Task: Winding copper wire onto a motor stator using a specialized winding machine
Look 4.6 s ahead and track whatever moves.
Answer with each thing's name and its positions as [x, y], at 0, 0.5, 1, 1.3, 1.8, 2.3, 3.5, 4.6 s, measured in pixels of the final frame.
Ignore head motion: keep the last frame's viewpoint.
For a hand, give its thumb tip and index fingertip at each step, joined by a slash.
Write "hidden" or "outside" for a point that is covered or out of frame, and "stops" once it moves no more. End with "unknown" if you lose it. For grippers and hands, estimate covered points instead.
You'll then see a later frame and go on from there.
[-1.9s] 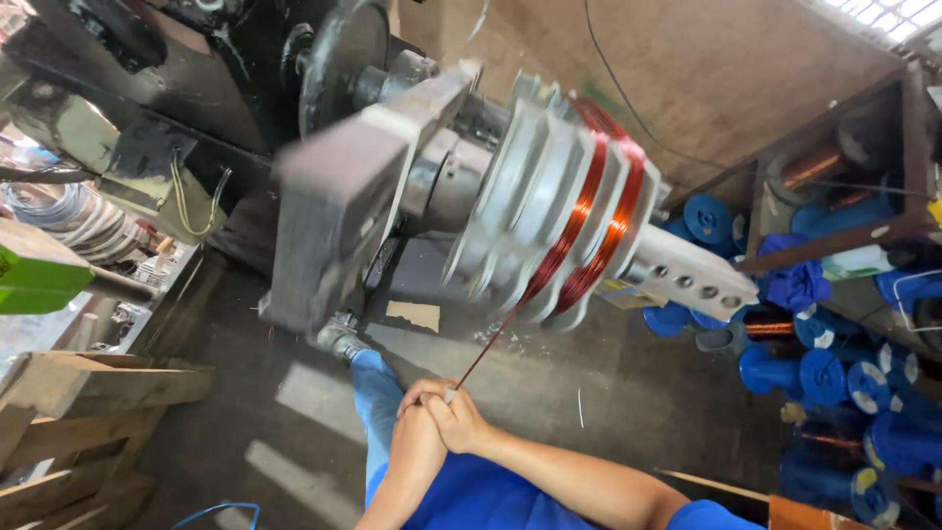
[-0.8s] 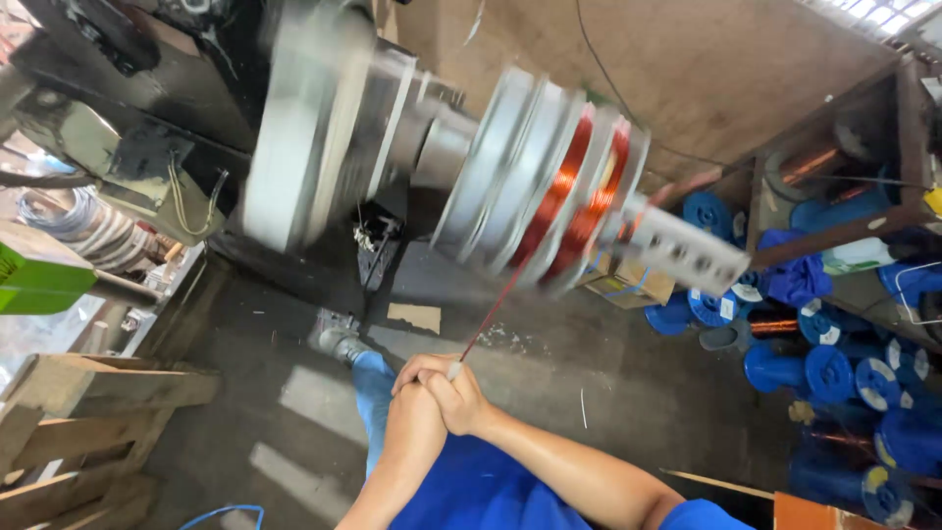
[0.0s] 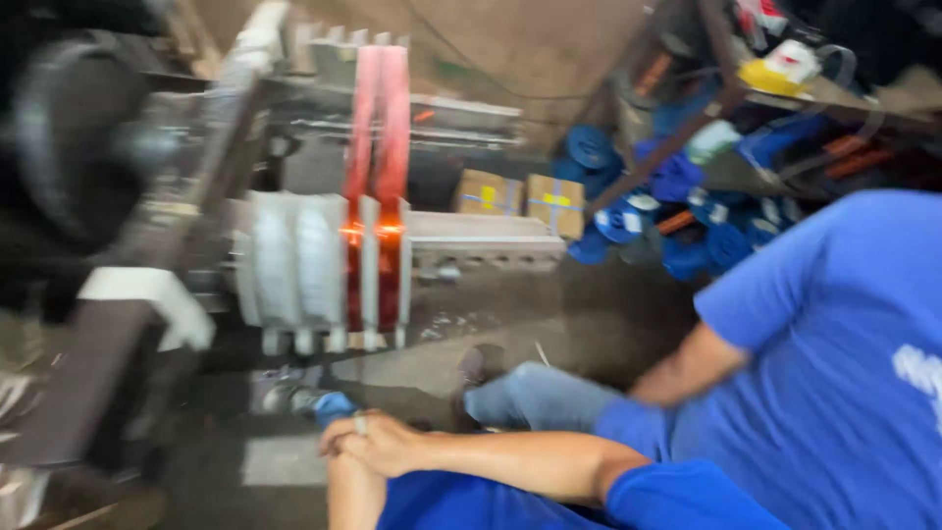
copper wire strand: [355, 380] [341, 369] [299, 346] [299, 355] [316, 353] [332, 352] [358, 355] [372, 317]
small white wire guide tube: [359, 425] [356, 428] [333, 440] [315, 446] hidden hidden [342, 448] [354, 437]
right hand: [339, 440]/[321, 452] [342, 438]/[315, 442] [340, 461]/[323, 424] [341, 435]/[319, 432] [322, 440]/[309, 436] [327, 452]/[317, 450] [311, 463]/[289, 476] [313, 469]/[293, 499]

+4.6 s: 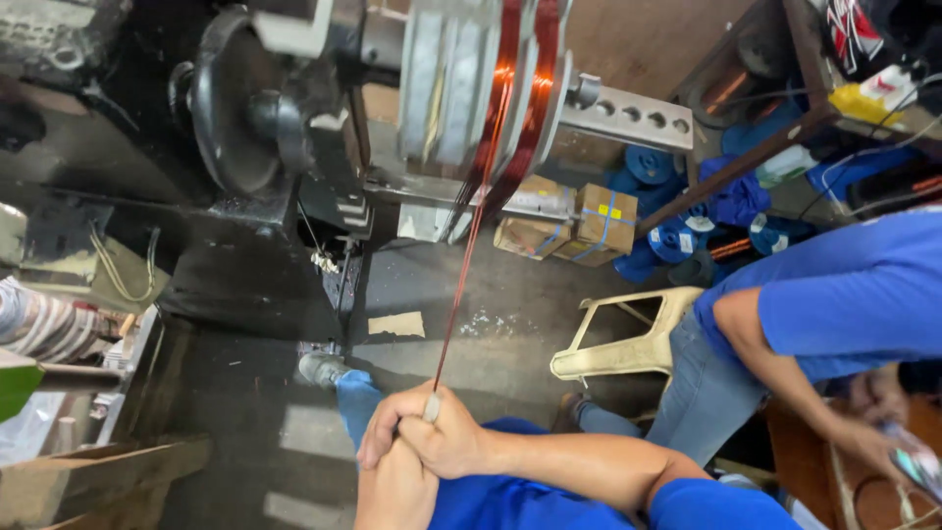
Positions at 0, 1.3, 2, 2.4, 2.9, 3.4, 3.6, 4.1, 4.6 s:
copper wire strand: [458, 297] [458, 296] [439, 311] [431, 354] [443, 339] [443, 339] [439, 340] [441, 318] [444, 318]
small white wire guide tube: [431, 408] [437, 408] [430, 389] [427, 397] [430, 392] [438, 373] [434, 370] [426, 381] [436, 368]
left hand: [431, 436]/[428, 393] [447, 427]/[448, 394] [439, 406]/[441, 388] [439, 413]/[442, 404] [438, 400]/[439, 386] [442, 405]/[447, 391] [436, 399]/[435, 376] [435, 397]/[430, 365] [440, 401]/[435, 391]
right hand: [402, 429]/[385, 452] [414, 431]/[402, 448] [411, 398]/[402, 415] [417, 409]/[405, 422] [423, 401]/[409, 411] [414, 393]/[407, 407] [403, 392]/[399, 407] [403, 396]/[393, 414] [406, 396]/[400, 409]

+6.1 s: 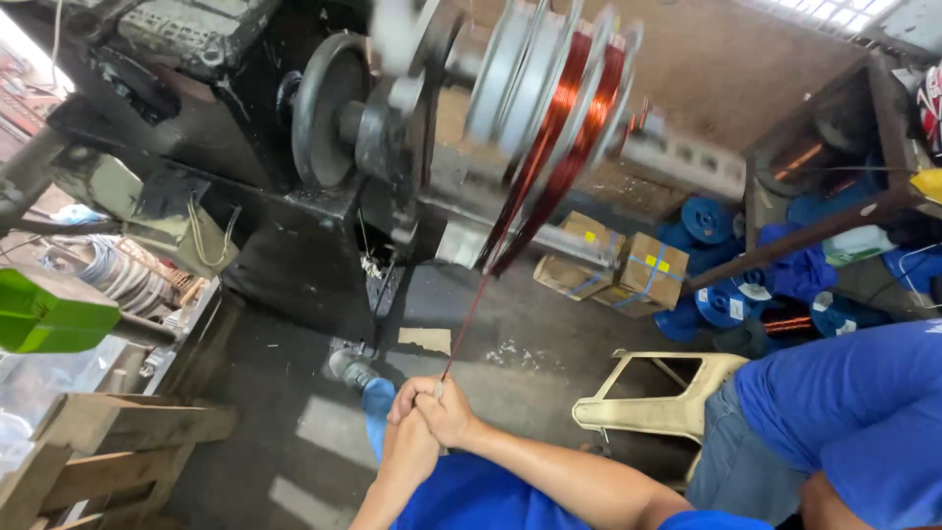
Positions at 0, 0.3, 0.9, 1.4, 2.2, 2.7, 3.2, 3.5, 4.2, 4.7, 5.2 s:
copper wire strand: [465, 324] [454, 363] [468, 340] [471, 337] [474, 320] [487, 313] [460, 350] [452, 361] [469, 328] [479, 279] [460, 324]
small white wire guide tube: [439, 390] [442, 391] [446, 389] [450, 381] [461, 357] [458, 389] [443, 398] [441, 395] [455, 372] [456, 349] [439, 402]
left hand: [443, 414]/[445, 404] [451, 426]/[452, 409] [449, 412]/[452, 402] [445, 402]/[448, 386] [449, 400]/[454, 376] [456, 410]/[455, 372] [445, 428]/[444, 415] [445, 426]/[446, 415] [455, 398]/[458, 367] [448, 384]/[457, 360] [441, 422]/[444, 394]
right hand: [417, 404]/[407, 413] [430, 402]/[418, 411] [430, 403]/[414, 408] [424, 384]/[412, 399] [426, 373]/[416, 382] [416, 402]/[409, 421] [419, 410]/[405, 420] [421, 408]/[407, 416] [424, 382]/[411, 395] [424, 364]/[414, 375] [419, 410]/[407, 425]

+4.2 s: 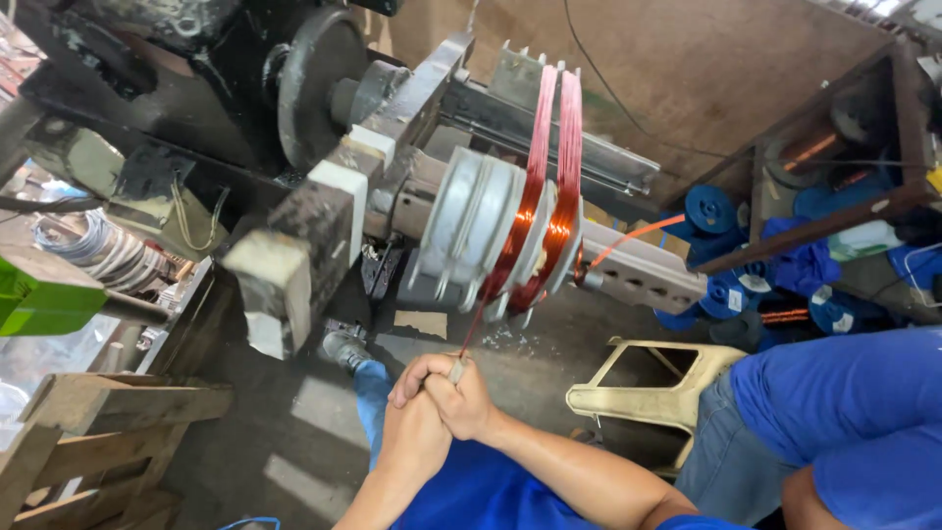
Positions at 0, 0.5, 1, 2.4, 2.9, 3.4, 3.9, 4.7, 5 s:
copper wire strand: [473, 327] [484, 278] [463, 321] [466, 348] [481, 324] [465, 344] [490, 297] [493, 297] [461, 339]
small white wire guide tube: [456, 372] [459, 351] [439, 402] [436, 410] [448, 405] [449, 383] [456, 380] [461, 381] [447, 384]
left hand: [455, 398]/[459, 365] [450, 387]/[459, 361] [441, 421]/[444, 391] [427, 428]/[424, 419] [440, 434]/[442, 415] [449, 404]/[451, 383] [455, 400]/[461, 367] [453, 411]/[459, 383] [447, 419]/[452, 409]
right hand: [424, 385]/[411, 398] [426, 369]/[415, 382] [419, 413]/[407, 429] [400, 412]/[388, 434] [417, 416]/[400, 431] [423, 392]/[408, 403] [420, 393]/[408, 409] [421, 401]/[409, 418] [421, 402]/[406, 408]

